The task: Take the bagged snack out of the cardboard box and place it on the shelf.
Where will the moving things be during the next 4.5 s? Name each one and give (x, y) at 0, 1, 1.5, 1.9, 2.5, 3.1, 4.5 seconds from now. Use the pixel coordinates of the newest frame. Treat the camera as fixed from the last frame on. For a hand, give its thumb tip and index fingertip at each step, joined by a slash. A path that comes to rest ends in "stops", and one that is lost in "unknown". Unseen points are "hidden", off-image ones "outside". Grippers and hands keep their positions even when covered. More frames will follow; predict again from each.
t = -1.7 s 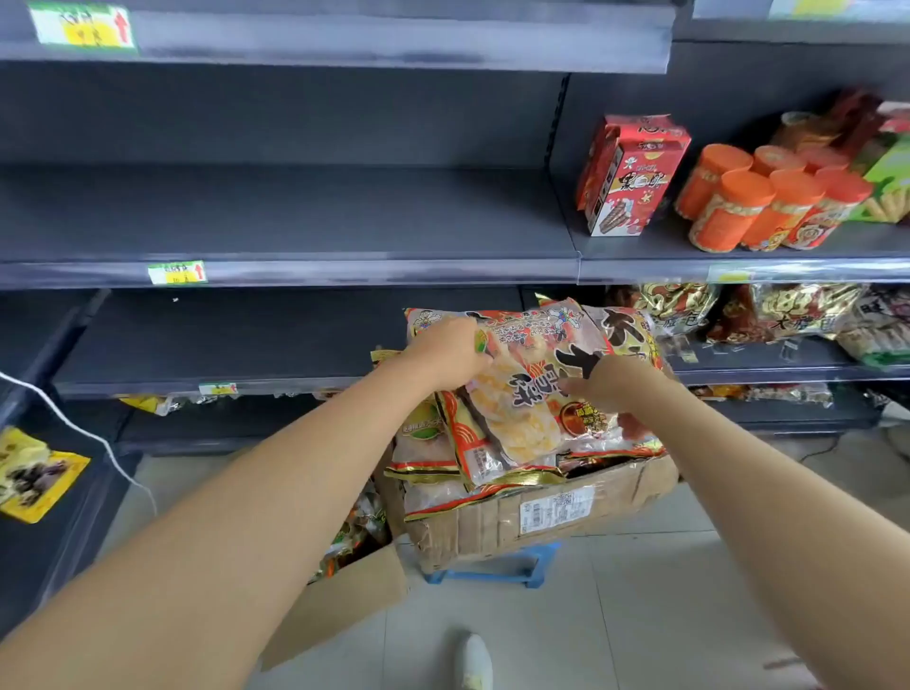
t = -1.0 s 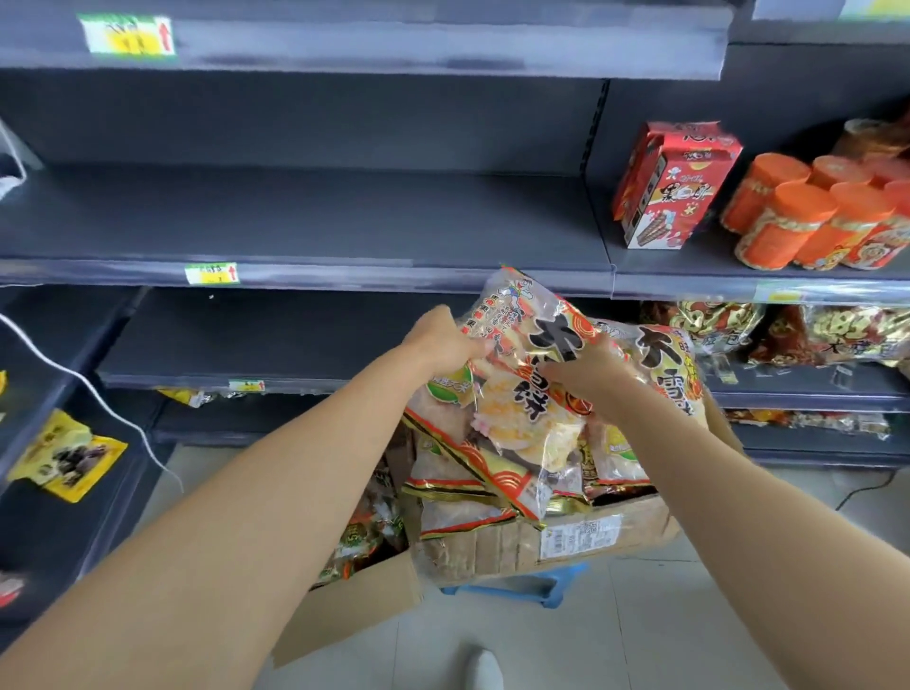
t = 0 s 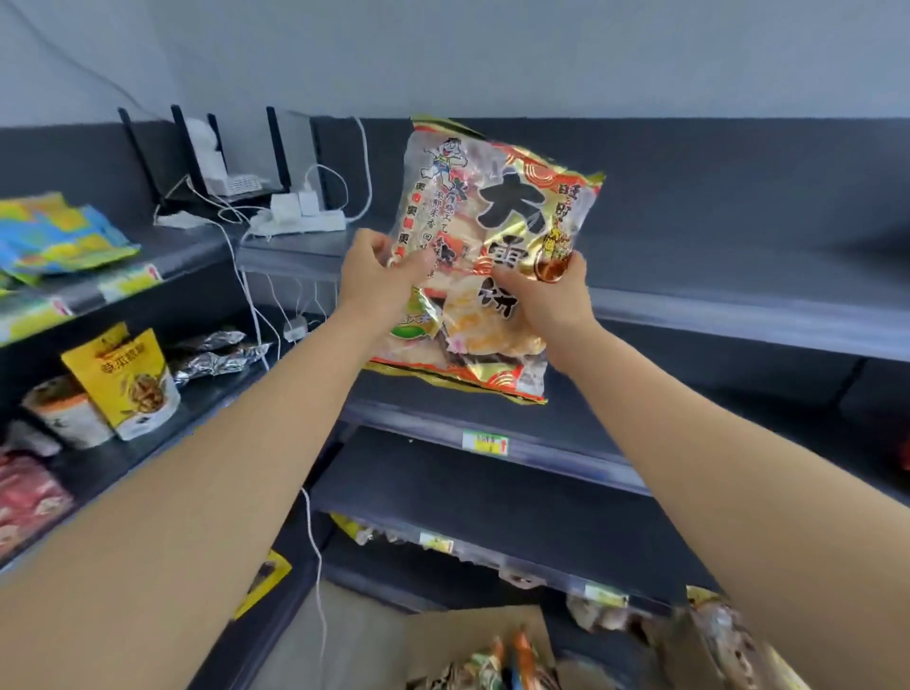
gold-edged rice cracker bag: (476, 263) (452, 152) (446, 159) (445, 164) (439, 160) stops
left hand: (432, 248)/(400, 243) (404, 160)/(401, 153) (405, 171)/(405, 166) (404, 172)/(404, 171) (395, 174)/(396, 168) (563, 219)/(577, 214) (829, 644)/(782, 610)
right hand: (496, 263)/(556, 252) (458, 161)/(507, 119) (456, 178)/(473, 160) (452, 185)/(487, 158) (454, 188)/(482, 166) (591, 242)/(607, 230) (898, 686)/outside

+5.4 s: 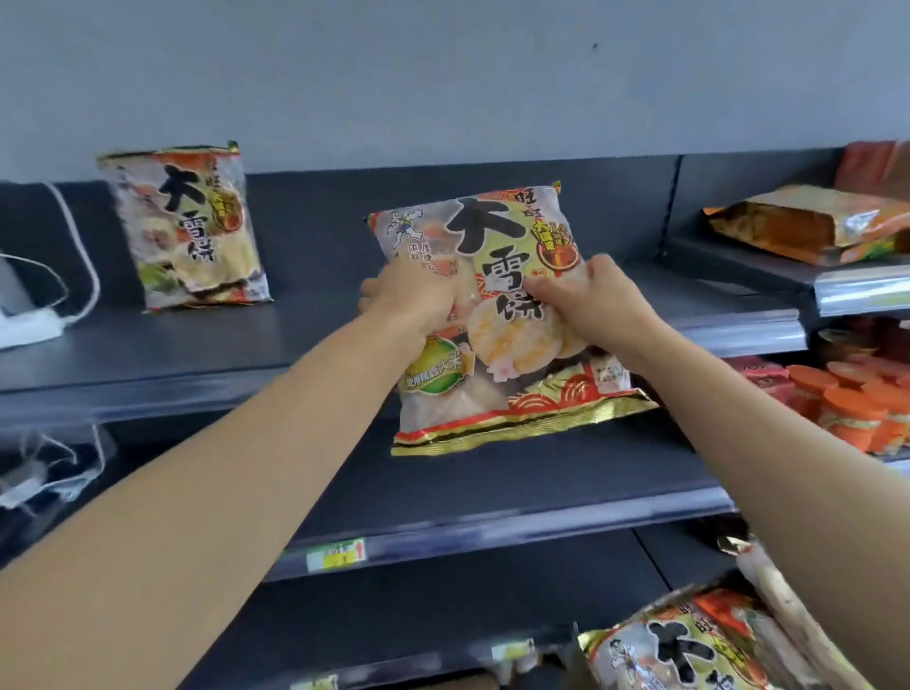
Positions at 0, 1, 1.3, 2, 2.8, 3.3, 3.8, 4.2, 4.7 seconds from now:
gold-edged rice cracker bag: (498, 320) (317, 230) (319, 233) (304, 240) (307, 226) stops
gold-edged rice cracker bag: (803, 619) (803, 619) (803, 619) (803, 619) (803, 619) (856, 649) (839, 642) (826, 638) (737, 530)
left hand: (478, 291)/(443, 285) (267, 249)/(256, 226) (273, 256)/(262, 236) (253, 244)/(238, 227) (574, 442)/(583, 427) (841, 671)/(830, 662) (845, 635)/(806, 634) (831, 607)/(789, 592) (712, 514)/(699, 496)
right hand: (523, 271)/(566, 271) (333, 225)/(355, 221) (330, 234)/(352, 222) (327, 247)/(346, 218) (633, 423)/(651, 415) (904, 648)/outside (884, 629)/(895, 614) (864, 606)/(874, 639) (794, 517)/(793, 556)

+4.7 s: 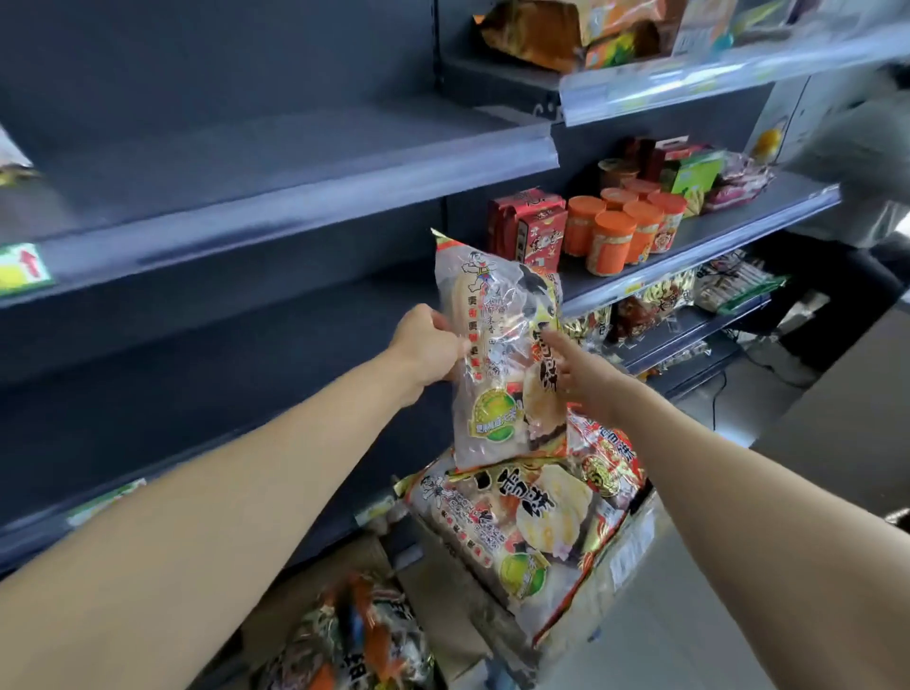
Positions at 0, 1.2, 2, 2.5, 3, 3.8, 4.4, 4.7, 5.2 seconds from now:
gold-edged rice cracker bag: (505, 353) outside (108, 37) (104, 49) (96, 35) (86, 46) stops
left hand: (469, 343)/(454, 330) outside (34, 52)/(5, 48) (25, 55)/(30, 56) (49, 37)/(44, 24) (432, 346)/(436, 340) (496, 488)/(474, 487) (484, 520)/(459, 522) (492, 530)/(458, 531)
right hand: (537, 327)/(550, 361) outside (141, 44)/(170, 5) (146, 50)/(163, 31) (137, 23)/(137, 2) (481, 319)/(486, 299) (539, 463)/(556, 459) (520, 482)/(532, 451) (525, 492)/(533, 476)

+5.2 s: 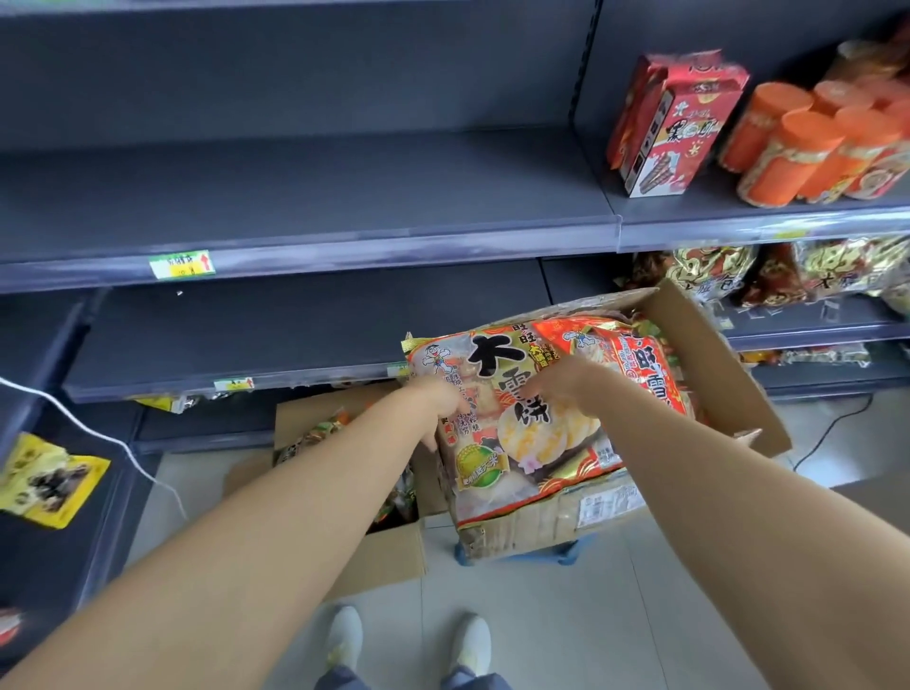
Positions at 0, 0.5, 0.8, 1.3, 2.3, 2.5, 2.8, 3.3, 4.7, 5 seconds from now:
gold-edged rice cracker bag: (512, 415) (519, 399) (498, 347) outside outside outside outside outside hidden hidden
red rice cracker bag: (633, 363) (633, 363) (633, 363) (633, 363) hidden hidden hidden hidden (642, 386) (635, 387)
left hand: (468, 412)/(442, 401) (475, 399)/(463, 404) (462, 336)/(426, 363) outside outside outside outside outside (607, 364)/(587, 364) (620, 380)/(576, 367)
right hand: (521, 394)/(541, 386) (528, 361)/(547, 355) (516, 304)/(525, 302) outside outside outside outside outside (651, 353)/(665, 351) (667, 362)/(675, 370)

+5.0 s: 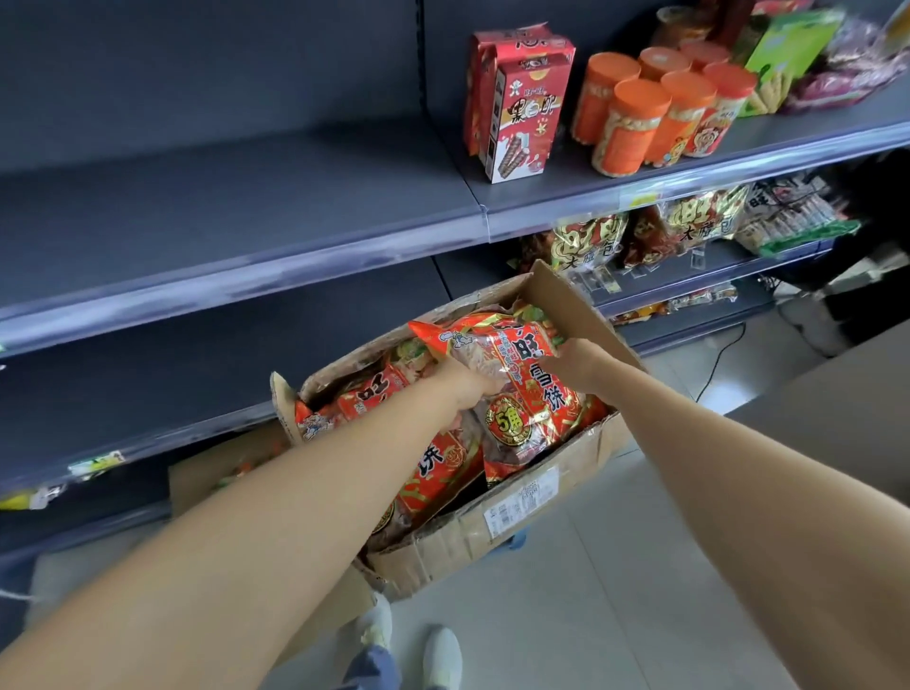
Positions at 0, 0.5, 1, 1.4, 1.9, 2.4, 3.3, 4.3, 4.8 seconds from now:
red rice cracker bag: (519, 387) (515, 382) (358, 293) outside outside outside outside outside outside
left hand: (502, 383)/(462, 374) (459, 368)/(448, 353) (263, 267)/(257, 269) outside outside outside outside outside outside
right hand: (547, 351)/(558, 357) (531, 352)/(546, 371) (378, 270)/(420, 292) outside outside outside outside outside outside

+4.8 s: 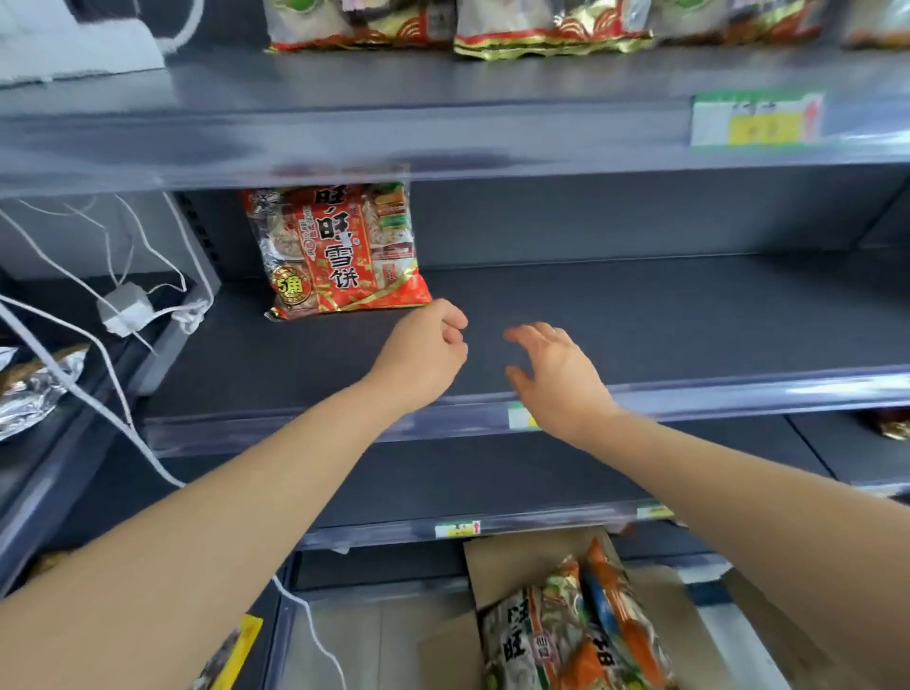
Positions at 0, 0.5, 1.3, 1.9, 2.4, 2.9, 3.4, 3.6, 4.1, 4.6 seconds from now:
red rice cracker bag: outside outside outside outside outside outside (557, 400) (472, 365) (374, 301) (341, 287)
left hand: (458, 337)/(466, 320) outside outside outside outside outside (552, 467)/(503, 448) (440, 425)/(402, 385) (331, 338)/(292, 290) (284, 304)/(255, 269)
right hand: (512, 358)/(504, 324) outside outside outside outside outside (659, 415)/(658, 336) (531, 397)/(558, 311) (434, 333)/(457, 253) (382, 321)/(402, 250)

